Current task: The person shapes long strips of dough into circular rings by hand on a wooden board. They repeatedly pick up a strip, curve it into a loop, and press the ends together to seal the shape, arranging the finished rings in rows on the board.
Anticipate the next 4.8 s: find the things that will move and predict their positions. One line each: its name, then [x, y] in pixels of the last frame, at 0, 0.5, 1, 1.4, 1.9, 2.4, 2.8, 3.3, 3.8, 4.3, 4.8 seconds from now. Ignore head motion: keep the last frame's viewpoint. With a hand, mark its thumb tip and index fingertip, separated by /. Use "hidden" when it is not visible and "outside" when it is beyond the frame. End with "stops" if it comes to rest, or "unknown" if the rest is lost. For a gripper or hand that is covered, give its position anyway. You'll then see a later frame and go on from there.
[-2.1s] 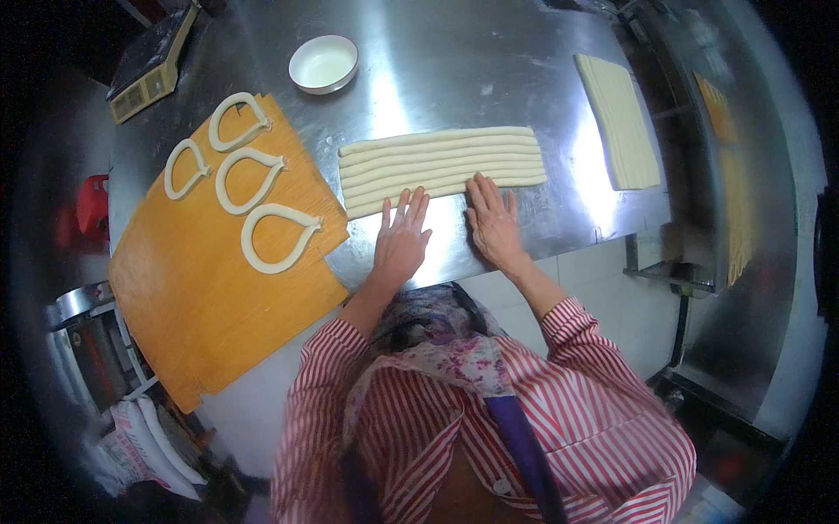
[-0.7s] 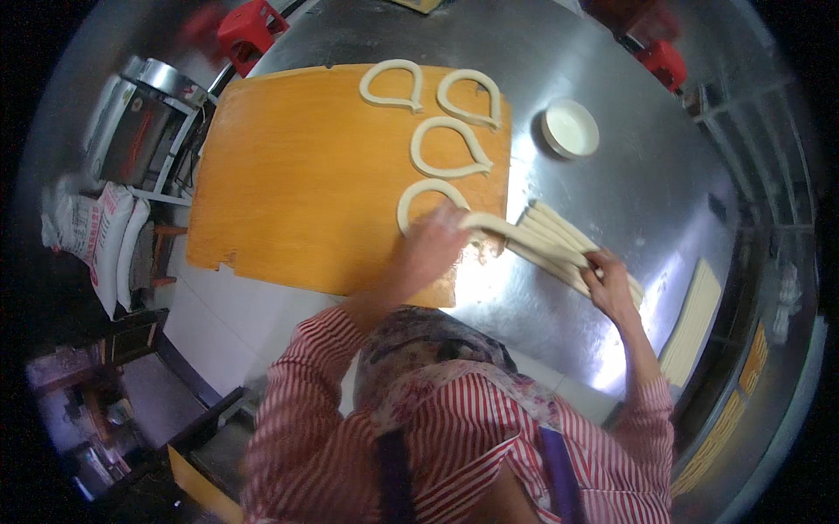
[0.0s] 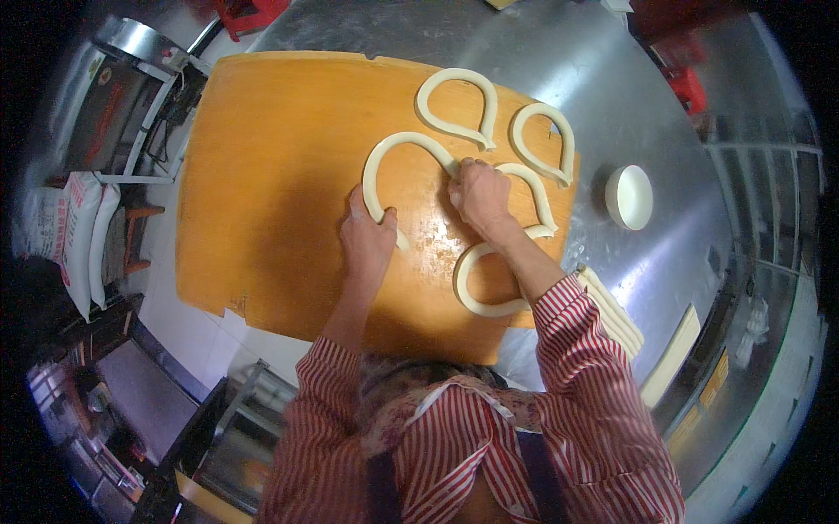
dough strip: [400, 138] [415, 134] stops
left hand: [396, 210]/[368, 194] [394, 174]/[392, 143] [414, 237]/[418, 220] [425, 229]/[430, 213] [427, 220]/[433, 206] [432, 223]/[440, 207] [430, 217]/[440, 202] [426, 221]/[443, 210] [418, 203]/[432, 182] [401, 142]/[403, 112] [395, 149]/[409, 113]
right hand: [451, 182]/[469, 175] [614, 227]/[627, 195] [581, 230]/[612, 198] [440, 251]/[449, 223] [456, 220]/[466, 196] [449, 241]/[464, 213] [442, 232]/[461, 215] [445, 229]/[459, 217] stops

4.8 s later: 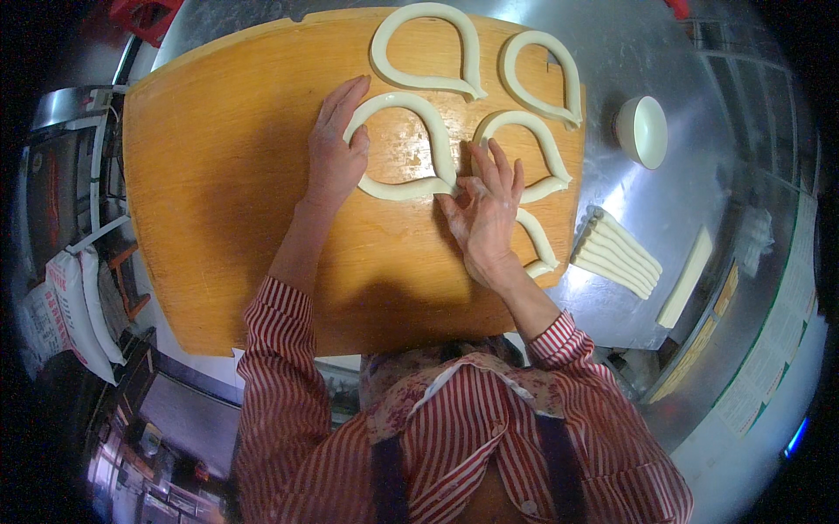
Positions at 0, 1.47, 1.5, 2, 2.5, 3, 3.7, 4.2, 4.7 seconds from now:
dough strip: [375, 103] [362, 111] [360, 112] [352, 110] stops
dough strip: [610, 274] [610, 274] [610, 274] [610, 274] [610, 274] [612, 269] [604, 282] [566, 313] [394, 215]
left hand: [360, 129]/[365, 84] [199, 319]/[178, 332] [203, 324]/[187, 336] [243, 327]/[250, 304] [361, 338]/[341, 334] [580, 283]/[597, 259] [556, 282]/[564, 269] [503, 311]/[501, 296] [362, 268]/[335, 248]
right hand: [446, 203]/[457, 187] [435, 137]/[457, 112] [432, 133]/[454, 110] [544, 216]/[551, 203] [615, 292]/[628, 275] [606, 290]/[622, 276] [621, 301]/[628, 286] [605, 315]/[603, 300] [434, 277]/[455, 242]

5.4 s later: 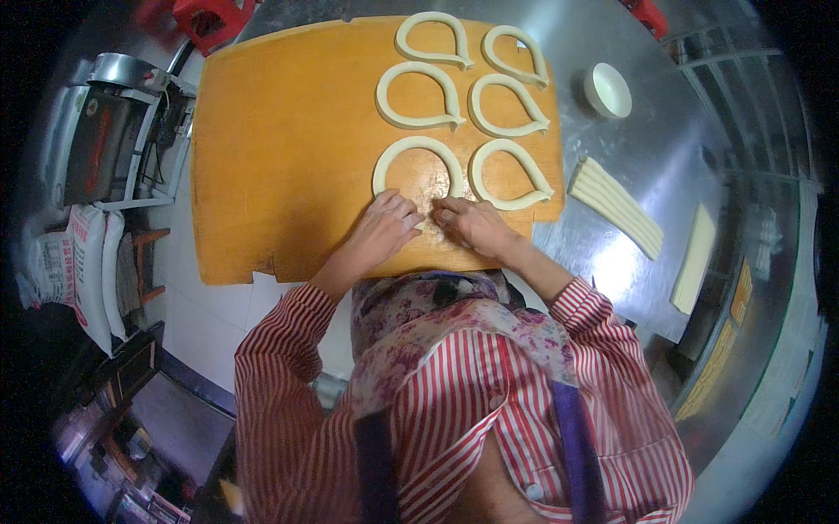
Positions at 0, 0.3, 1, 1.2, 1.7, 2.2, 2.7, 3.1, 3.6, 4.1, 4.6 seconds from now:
dough strip: [418, 141] [417, 144] [416, 163] stops
left hand: [414, 234]/[418, 221] [416, 241]/[416, 226] [414, 236]/[414, 221] [411, 226]/[413, 215] [427, 241]/[426, 225] [431, 235]/[428, 221] [421, 231]/[420, 217] [421, 230]/[418, 224] [425, 231]/[422, 225] [415, 235]/[419, 216] [420, 245]/[417, 233]
right hand: [451, 227]/[440, 213] [446, 235]/[440, 224] [426, 242]/[423, 218] [421, 232]/[421, 205] [452, 238]/[439, 222] [447, 232]/[442, 217] [442, 235]/[441, 221] [438, 226]/[438, 218] [438, 229]/[436, 223] [433, 234]/[432, 221] [445, 247]/[440, 233]

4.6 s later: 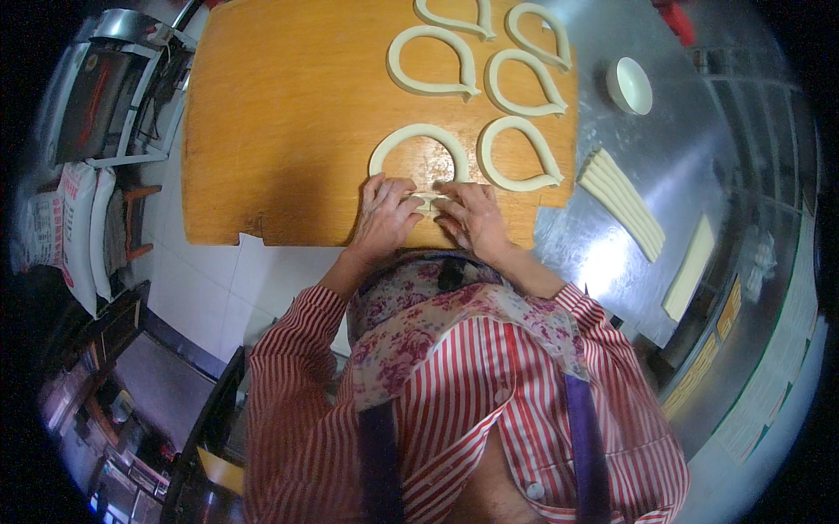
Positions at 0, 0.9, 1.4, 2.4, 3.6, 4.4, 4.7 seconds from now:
dough strip: [419, 128] [421, 129] [422, 129] [408, 129] [420, 228] [423, 235] [422, 235]
left hand: [419, 216]/[417, 202] [424, 210]/[426, 199] [411, 205]/[426, 169] [422, 241]/[434, 215] [427, 150]/[423, 131] [426, 150]/[427, 133] [429, 160]/[437, 137]
right hand: [444, 221]/[441, 205] [441, 209]/[439, 193] [432, 213]/[434, 200] [451, 160]/[461, 143] [440, 151]/[442, 134] [436, 153]/[438, 144] [452, 164]/[451, 144]

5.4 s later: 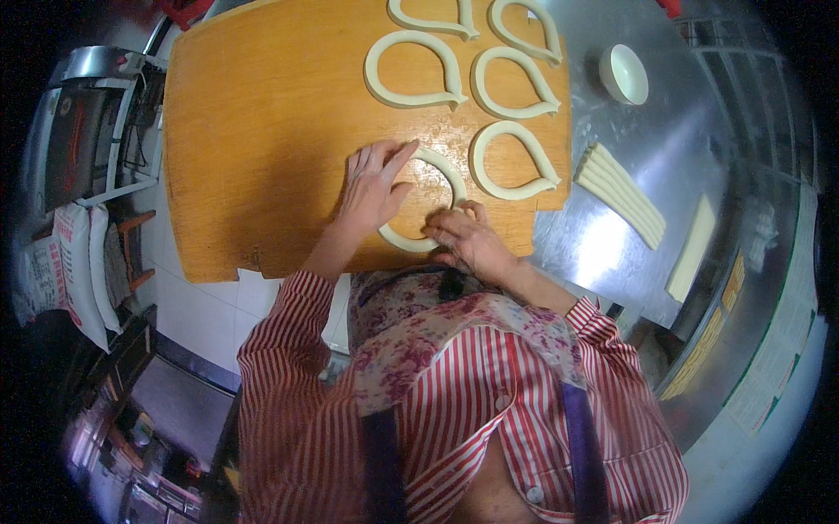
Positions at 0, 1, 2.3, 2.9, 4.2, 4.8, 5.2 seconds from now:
dough strip: [413, 245] [433, 239] [429, 211] [432, 210] [441, 212] [446, 211] [395, 198]
left hand: [405, 180]/[414, 142] [418, 247]/[426, 222] [414, 141]/[406, 122] [412, 196]/[411, 172] [432, 231]/[438, 209] [431, 236]/[439, 208] [472, 253]/[481, 232]
right hand: [444, 248]/[430, 226] [454, 248]/[446, 226] [434, 141]/[440, 129] [434, 186]/[436, 163] [417, 137]/[430, 113] [448, 145]/[462, 126] [568, 192]/[583, 172]

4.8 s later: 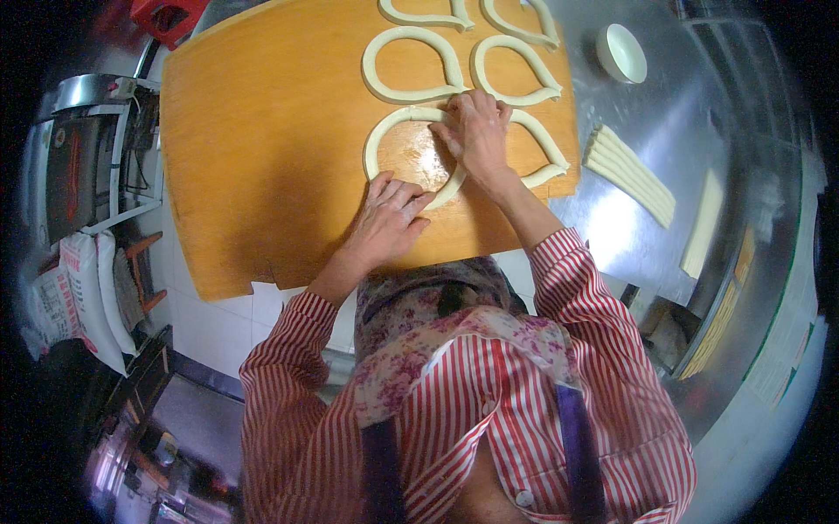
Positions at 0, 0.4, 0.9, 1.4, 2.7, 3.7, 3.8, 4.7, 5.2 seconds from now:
dough strip: [434, 202] [378, 192] stops
dough strip: [628, 187] [628, 187] [597, 170] [598, 187] [350, 183] outside outside outside outside
left hand: [423, 225]/[430, 196] [466, 243]/[475, 222] [577, 185]/[586, 153] [554, 181]/[566, 158] [279, 198]/[271, 183] [244, 30]/[235, 27] [239, 31]/[232, 25] [266, 36]/[271, 26] [252, 17]/[247, 6]
right hand: [439, 129]/[453, 109] [570, 176]/[586, 156] [613, 208]/[630, 190] [623, 220]/[632, 204] [464, 159]/[452, 147] outside outside [273, 32]/[281, 15] outside

